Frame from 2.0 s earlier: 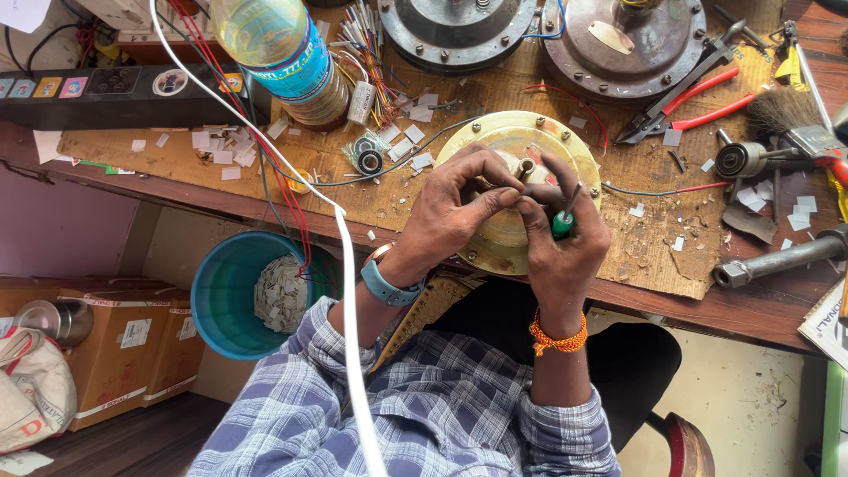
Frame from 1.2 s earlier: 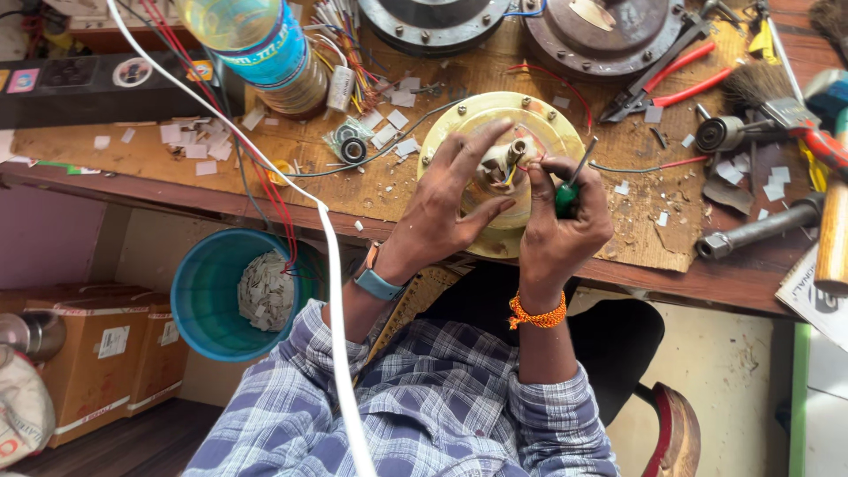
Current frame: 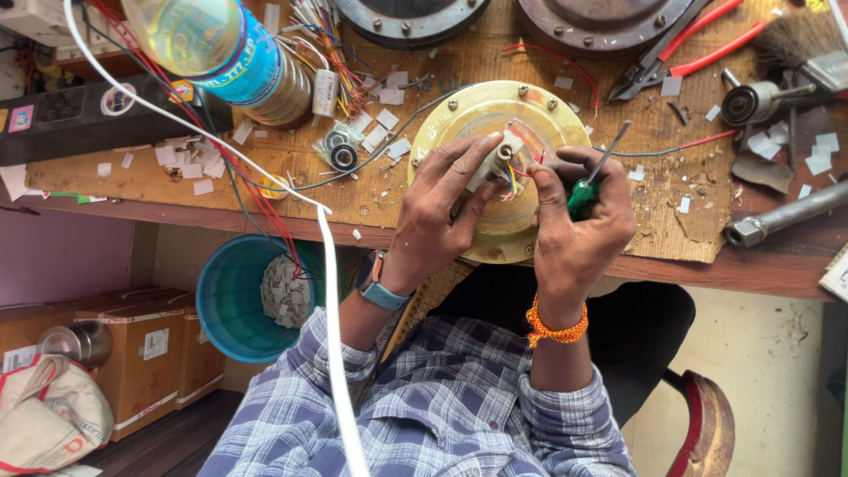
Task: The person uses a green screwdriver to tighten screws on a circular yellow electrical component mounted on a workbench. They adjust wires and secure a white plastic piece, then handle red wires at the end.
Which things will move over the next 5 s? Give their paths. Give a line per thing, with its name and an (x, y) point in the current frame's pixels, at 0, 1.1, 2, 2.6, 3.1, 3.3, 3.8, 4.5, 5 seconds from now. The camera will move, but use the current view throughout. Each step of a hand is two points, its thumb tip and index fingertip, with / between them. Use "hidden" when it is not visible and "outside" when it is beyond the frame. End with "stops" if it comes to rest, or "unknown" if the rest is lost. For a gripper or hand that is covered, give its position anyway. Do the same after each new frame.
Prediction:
green-handled screwdriver: (584, 189) (565, 182) (574, 160) (708, 178) (674, 213) (690, 204) (618, 203) (606, 207) (602, 207)
white plastic holder on motor shaft: (496, 160) (497, 160) (500, 158) (508, 159) (508, 156) (514, 161) (517, 166) (492, 166) (504, 163)
left hand: (495, 190)/(493, 135) (488, 184)/(493, 133) (483, 185)/(504, 131) (498, 214)/(517, 115) (532, 191)/(537, 140) (531, 195)/(540, 144) (528, 201)/(540, 153) (498, 202)/(500, 178) (510, 189)/(503, 186)
right hand: (539, 171)/(560, 162) (532, 173)/(533, 157) (532, 158)/(557, 119) (671, 222)/(777, 177) (668, 211)/(685, 178) (704, 212)/(769, 182) (612, 202)/(674, 200) (605, 204)/(685, 198) (598, 205)/(675, 195)

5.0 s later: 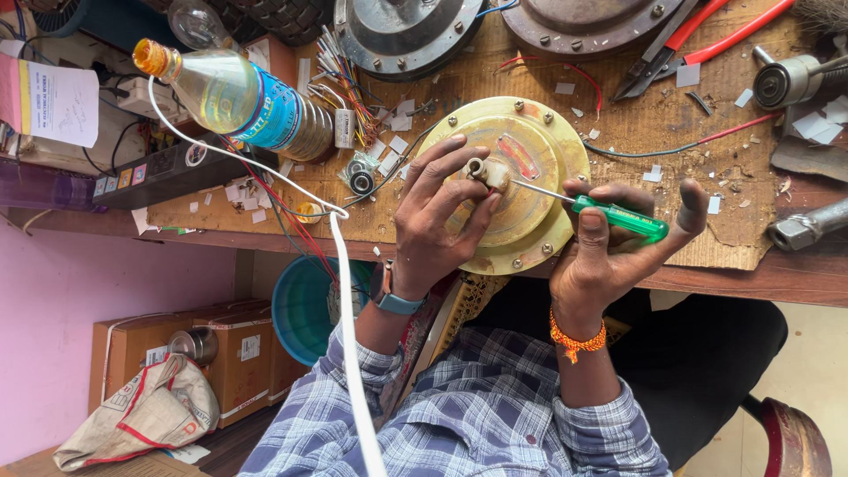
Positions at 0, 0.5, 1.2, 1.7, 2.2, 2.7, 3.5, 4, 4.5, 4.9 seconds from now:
green-handled screwdriver: (596, 209) (582, 219) (571, 234) (588, 200) (594, 199) (595, 196) (590, 195) (596, 195) (622, 192) (616, 199)
white plastic holder on motor shaft: (485, 172) (483, 172) (482, 170) (479, 157) (485, 155) (489, 157) (485, 157) (486, 151) (501, 156) (506, 158)
left hand: (495, 197)/(485, 196) (491, 196)/(477, 198) (493, 193)/(476, 198) (487, 179)/(472, 181) (492, 180)/(477, 180) (494, 181)/(476, 182) (492, 185)/(477, 184) (495, 176)/(476, 176) (505, 182)/(494, 174) (510, 182)/(492, 185)
right hand: (587, 209)/(685, 192) (569, 220)/(649, 209) (560, 242)/(619, 247) (579, 199)/(653, 184) (583, 190)/(649, 174) (573, 204)/(660, 170) (578, 188)/(670, 159) (578, 209)/(672, 169) (629, 195)/(674, 171) (628, 198)/(671, 178)

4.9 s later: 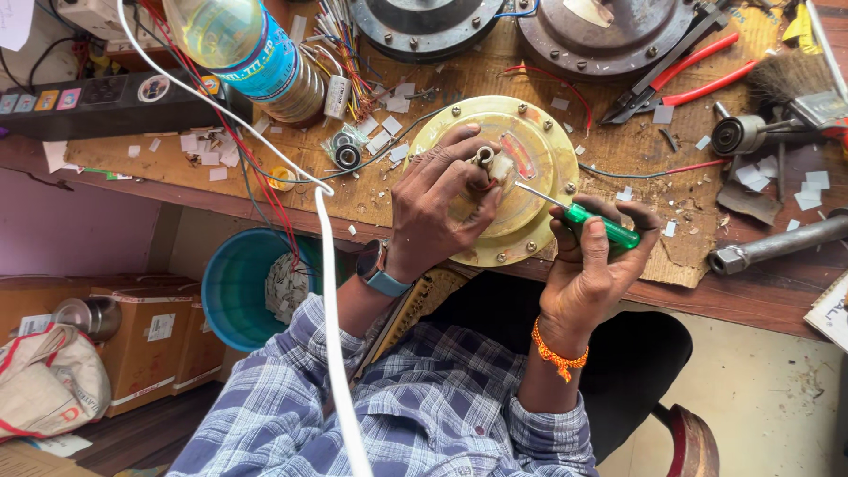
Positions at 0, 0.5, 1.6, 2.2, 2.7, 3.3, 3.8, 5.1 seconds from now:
green-handled screwdriver: (583, 217) (572, 218) (595, 211) (827, 306) (840, 324) (825, 314) (689, 300) (593, 287)
white cylindrical capacitor with leads: (337, 97) (337, 97) (337, 97) (337, 97) (337, 97) (361, 84) (379, 189) (558, 250)
left hand: (495, 187)/(480, 186) (500, 185)/(481, 185) (509, 188)/(492, 186) (375, 191)/(369, 179) (249, 143)/(241, 138) (372, 104)/(349, 62) (386, 218)/(359, 180) (504, 191)/(508, 136)
right hand: (595, 217)/(630, 205) (568, 222)/(623, 211) (588, 217)/(656, 192) outside/(833, 290) outside/(836, 315) outside/(809, 314) (681, 284)/(694, 266) (567, 269)/(584, 236)

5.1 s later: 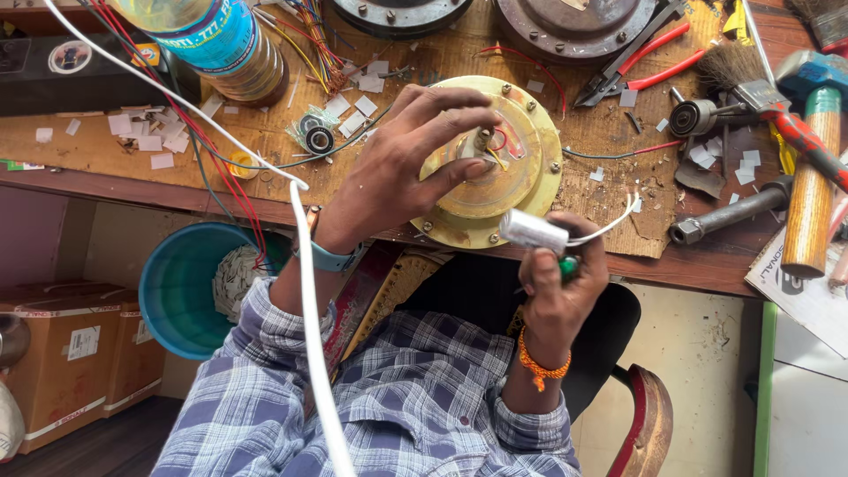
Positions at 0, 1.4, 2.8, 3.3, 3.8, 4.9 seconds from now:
green-handled screwdriver: (567, 266) (566, 196) (545, 252) (535, 214) (540, 215) (551, 224)
white cylindrical capacitor with leads: (534, 232) (485, 178) (448, 139) stops
left hand: (487, 173)/(494, 116) (498, 159)/(503, 126) (485, 186)/(435, 84) (439, 180)/(384, 110) (454, 201)/(478, 188) (485, 188)/(493, 158)
right hand: (544, 250)/(556, 219) (532, 172)/(534, 174) (515, 220)/(537, 180) (490, 184)/(496, 148) (515, 167)/(521, 161) (504, 200)/(532, 183)

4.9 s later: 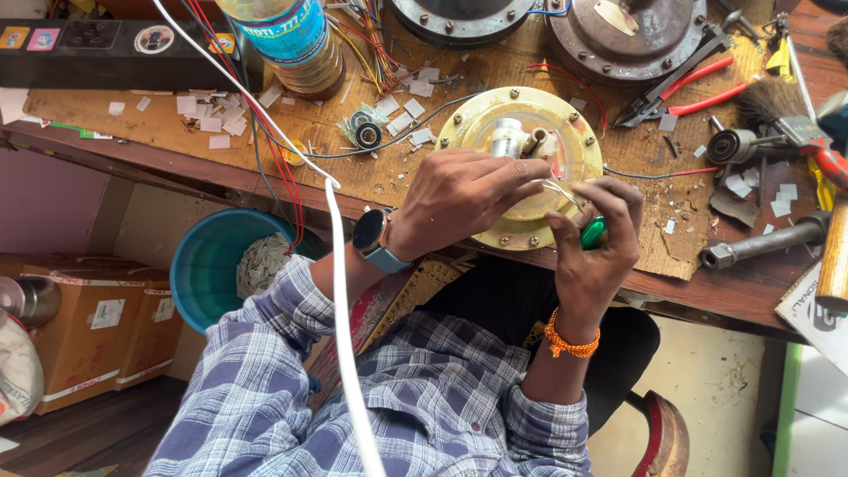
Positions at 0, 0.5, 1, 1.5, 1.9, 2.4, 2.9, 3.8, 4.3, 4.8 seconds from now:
green-handled screwdriver: (592, 235) (590, 231) (587, 228) (585, 225) (589, 227) (591, 224) (592, 226) (602, 220) (626, 231) (603, 228)
left hand: (533, 195)/(544, 167) (519, 167)/(521, 159) (518, 172)/(527, 145) (554, 188)/(563, 165) (540, 189)/(552, 171) (545, 195)/(560, 176) (533, 193)/(570, 181) (558, 197)/(560, 184) (557, 194)/(572, 186) (548, 192)/(571, 181)
right hand: (548, 209)/(575, 195) (459, 267)/(459, 261) (525, 199)/(525, 181) (560, 188)/(572, 188) (570, 185)/(578, 184) (563, 188)/(577, 184) (577, 199)/(564, 202) (569, 188)/(581, 189) (595, 217)/(609, 194) (572, 195)/(583, 197)

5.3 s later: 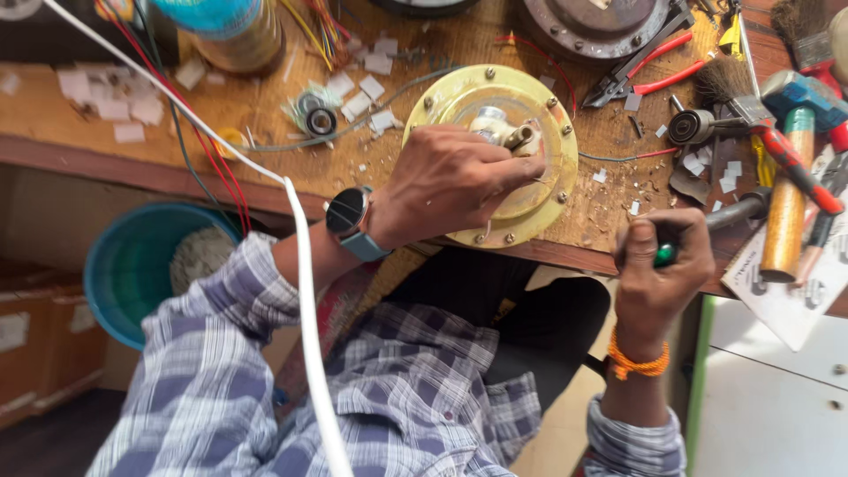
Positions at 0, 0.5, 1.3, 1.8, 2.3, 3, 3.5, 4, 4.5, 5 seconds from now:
green-handled screwdriver: (662, 254) (641, 234) (605, 200) (597, 211) (655, 185) (596, 196) (630, 162) (614, 192) stops
left hand: (521, 171)/(542, 166) (526, 184)/(537, 174) (528, 187)/(545, 176) (526, 182)/(539, 178) (529, 179)/(542, 164) (515, 179)/(529, 161) (535, 184)/(554, 166) (530, 171)/(536, 150) (525, 179)/(547, 154) (516, 189)/(528, 149)
right hand: (619, 214)/(627, 224) (539, 180)/(549, 175) (570, 180)/(559, 187) (556, 191)/(546, 203) (543, 193)/(540, 160) (556, 178)/(566, 171) (608, 133)/(620, 106) (534, 167)/(549, 161) (542, 173)/(534, 173) (527, 172)/(530, 173)

